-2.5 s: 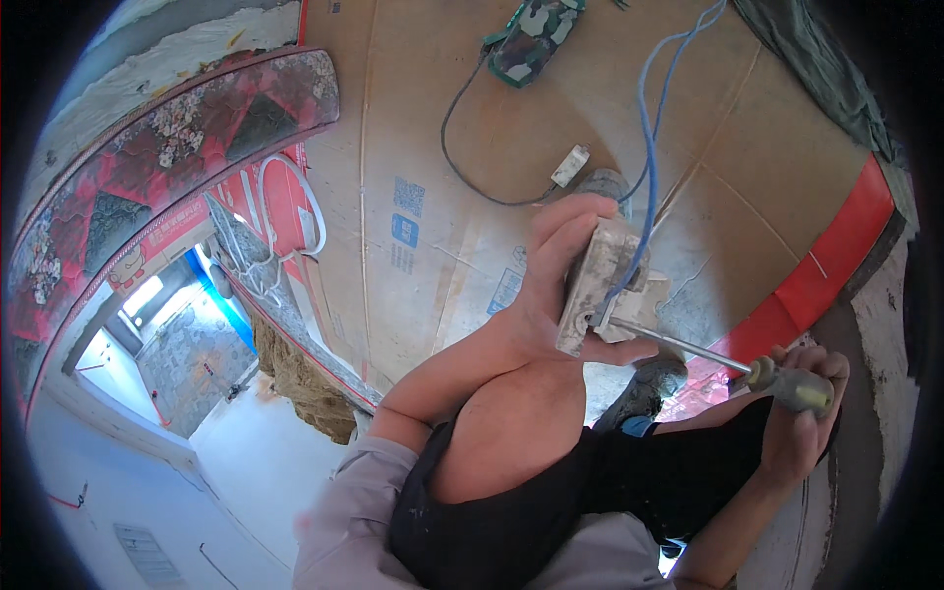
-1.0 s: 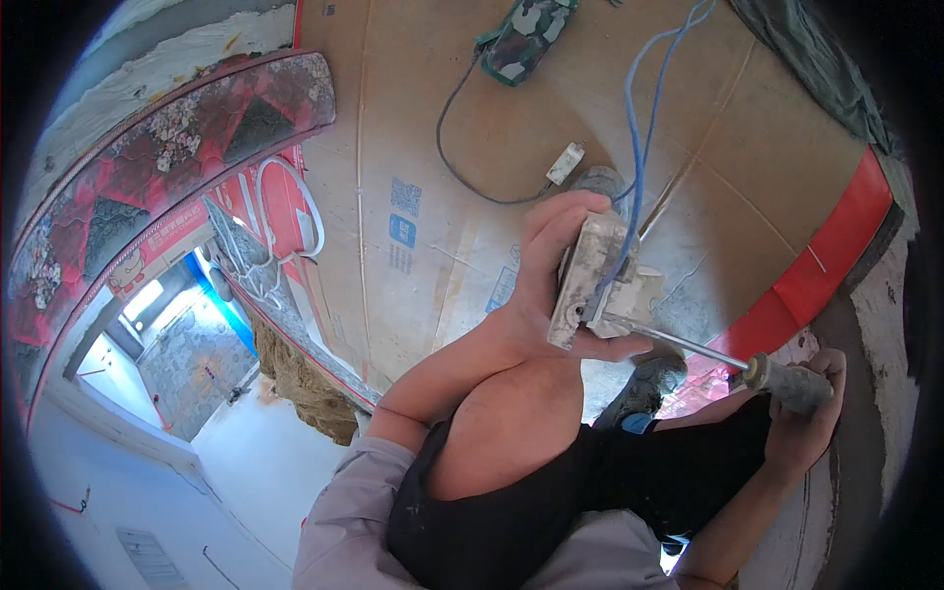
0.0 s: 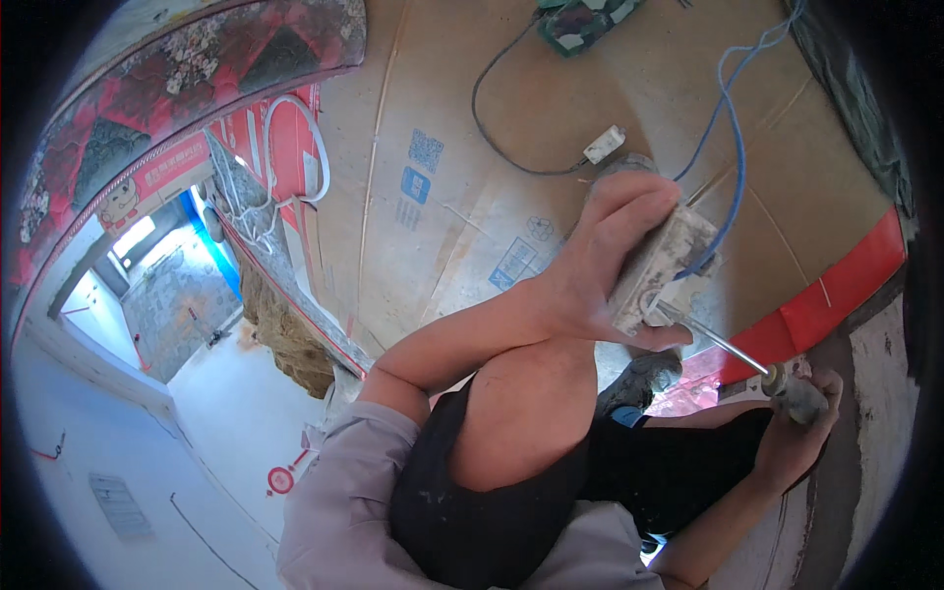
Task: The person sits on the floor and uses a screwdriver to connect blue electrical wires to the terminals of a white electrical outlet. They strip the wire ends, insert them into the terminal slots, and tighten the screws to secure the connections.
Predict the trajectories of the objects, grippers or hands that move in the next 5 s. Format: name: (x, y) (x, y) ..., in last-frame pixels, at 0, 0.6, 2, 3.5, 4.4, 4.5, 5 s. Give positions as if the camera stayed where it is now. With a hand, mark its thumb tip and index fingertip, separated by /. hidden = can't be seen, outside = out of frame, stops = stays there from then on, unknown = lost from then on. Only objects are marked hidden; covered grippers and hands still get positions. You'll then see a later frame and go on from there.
white electrical outlet: (662, 271) (670, 264) (670, 258) (685, 318) stops
screwdriver with gray and yellow handle: (767, 375) (775, 371) (811, 165) stops
pair of blue wires: (727, 103) (715, 83) (714, 80) (796, 158) (798, 148) (796, 146) (784, 140)
left hand: (680, 338)/(669, 194) (683, 330)/(678, 196) (662, 337)/(686, 192) (659, 387)/(729, 270) stops
right hand: (822, 409)/(819, 376) (836, 405)/(833, 368) (692, 227)/(688, 209) (738, 340)/(738, 313) (731, 346)/(725, 317) (729, 343)/(720, 313) (733, 326)/(726, 293)

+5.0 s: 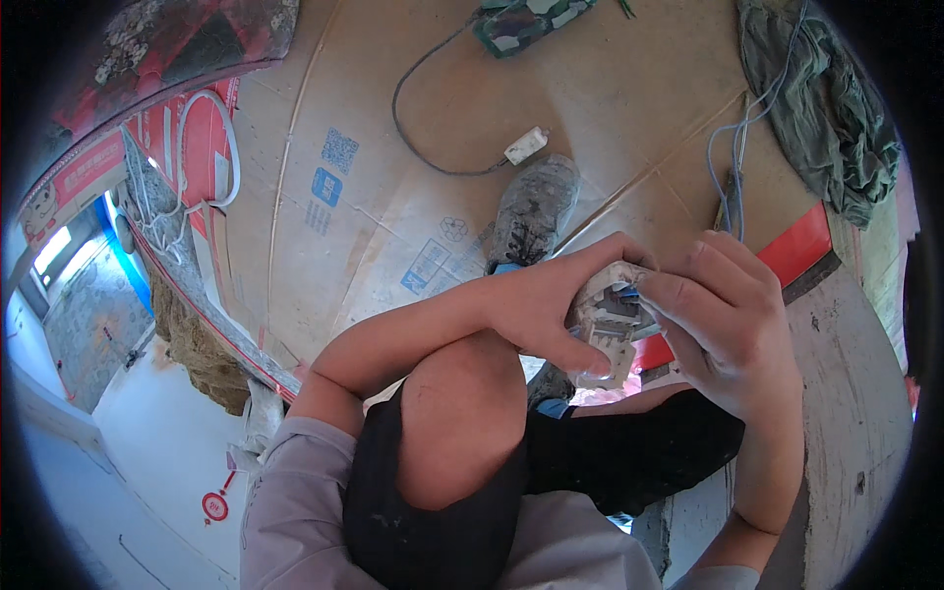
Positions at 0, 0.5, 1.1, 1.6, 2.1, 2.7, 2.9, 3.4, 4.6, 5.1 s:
white electrical outlet: (611, 317) (609, 333) (607, 329) (626, 297) (614, 265) (608, 243) (606, 240) (605, 238) (608, 228) (624, 239)
screwdriver with gray and yellow handle: (736, 168) (736, 168) (736, 168) (736, 168) (794, 211) (673, 378) (670, 379) (667, 378) (681, 364) (686, 347)
pair of blue wires: (724, 150) (713, 148) (708, 133) (699, 133) (670, 105) (670, 100) (664, 96) (658, 92) (645, 88) (651, 96)
left hand: (601, 378)/(650, 270) (617, 340)/(646, 266) (631, 303)/(649, 270) (634, 270)/(657, 252) (613, 258)/(631, 207) (598, 234)/(623, 179) (592, 226)/(617, 171) (592, 215)/(616, 170) (591, 208)/(603, 161) (617, 233)/(626, 193)
right hand: (666, 320)/(661, 291) (645, 311)/(644, 288) (644, 295)/(643, 276) (782, 186)/(790, 179) (757, 253)/(756, 245) (691, 456)/(717, 415) (685, 454)/(710, 414) (681, 451)/(706, 411) (710, 442)/(736, 406) (722, 407)/(729, 380)

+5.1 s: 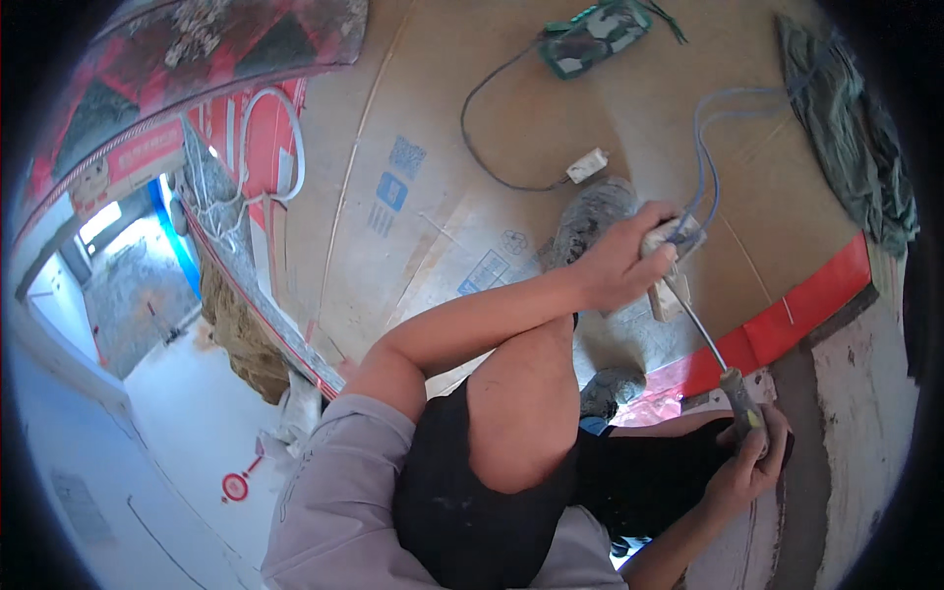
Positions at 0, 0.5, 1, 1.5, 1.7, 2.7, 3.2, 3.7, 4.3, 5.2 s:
white electrical outlet: (674, 260) (675, 261) (674, 260) (661, 260) (657, 256) stops
left hand: (667, 253)/(678, 215) (673, 250)/(678, 216) (667, 246)/(674, 214) (651, 236)/(664, 205) (649, 234)/(662, 202) (649, 232)/(658, 198) (648, 234)/(656, 199) stops

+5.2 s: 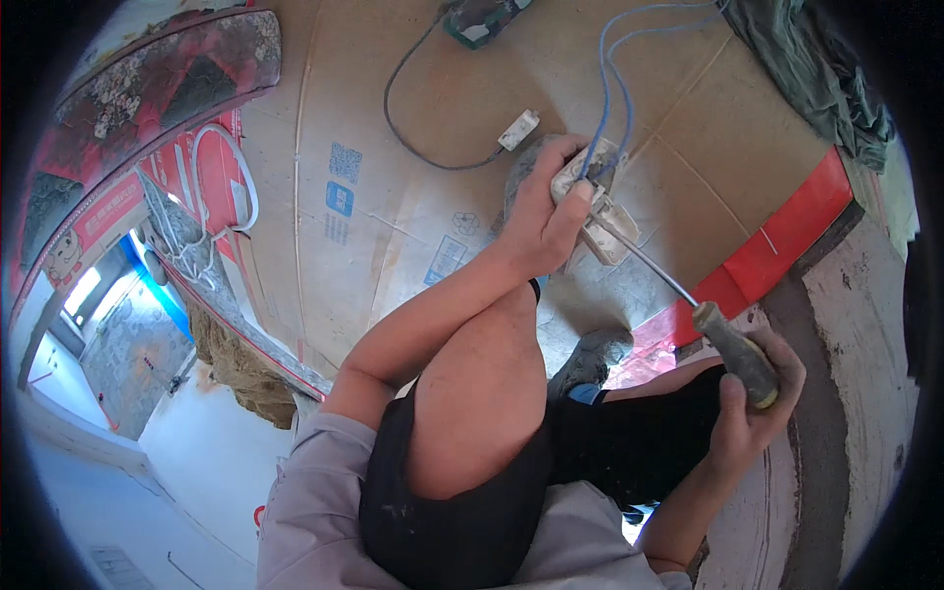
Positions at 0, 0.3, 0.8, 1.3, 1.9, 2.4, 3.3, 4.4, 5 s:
white electrical outlet: (602, 201) (607, 201) (612, 181) (582, 98) (580, 146) (569, 153) (525, 161) (607, 205) (613, 209)
screwdriver with gray and yellow handle: (699, 308) (702, 306) (718, 284) (709, 229) (667, 268) (650, 279) (768, 297) (708, 331) (672, 342)
pair of blue wires: (608, 56) (615, 53) (621, 77) (601, 14) (590, 16) (590, 15) (573, 14) (624, 48) (629, 53)
left hand: (583, 185)/(586, 146) (589, 186)/(588, 143) (609, 181)/(606, 142) (579, 110)/(570, 90) (587, 135)/(576, 110) (574, 137)/(561, 111) (526, 126)/(541, 123) (591, 143)/(624, 148) (599, 157)/(622, 149)
right hand: (741, 369)/(757, 341) (744, 366)/(761, 338) (762, 335)/(765, 317) (714, 287)/(716, 271) (695, 318)/(680, 289) (677, 306)/(664, 314) (717, 351)/(726, 340) (697, 385)/(722, 334) (680, 400)/(695, 353)

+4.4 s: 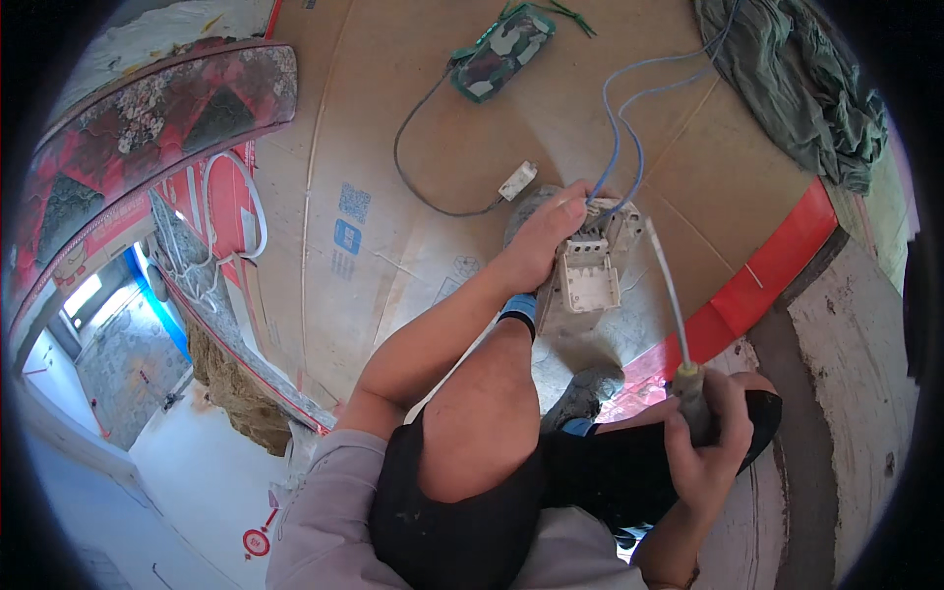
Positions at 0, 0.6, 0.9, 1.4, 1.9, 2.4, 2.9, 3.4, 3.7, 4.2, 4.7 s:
white electrical outlet: (596, 254) (601, 257) (601, 258) (605, 255) (594, 239) (593, 242) (592, 243) (585, 238) stops
screwdriver with gray and yellow handle: (687, 364) (655, 375) (653, 374) (656, 365) (671, 342) (689, 329) stops
pair of blue wires: (615, 106) (619, 111) (617, 109) (623, 99) (606, 98) (601, 102) (600, 100) stops
left hand: (582, 199)/(614, 199) (589, 211)/(612, 200) (592, 215)/(612, 202) (596, 231)/(609, 203) (573, 211)/(594, 190) (558, 201)/(588, 191) (557, 200)/(588, 191) (547, 197)/(578, 183) stops
right hand: (678, 413)/(700, 367) (663, 428)/(676, 385) (660, 427)/(665, 390) (666, 408)/(668, 383) (734, 384)/(721, 372) (743, 405)/(767, 368) (753, 404)/(769, 370) (742, 404)/(766, 362) (743, 400)/(760, 359) (744, 399)/(767, 355) (754, 395)/(767, 359)

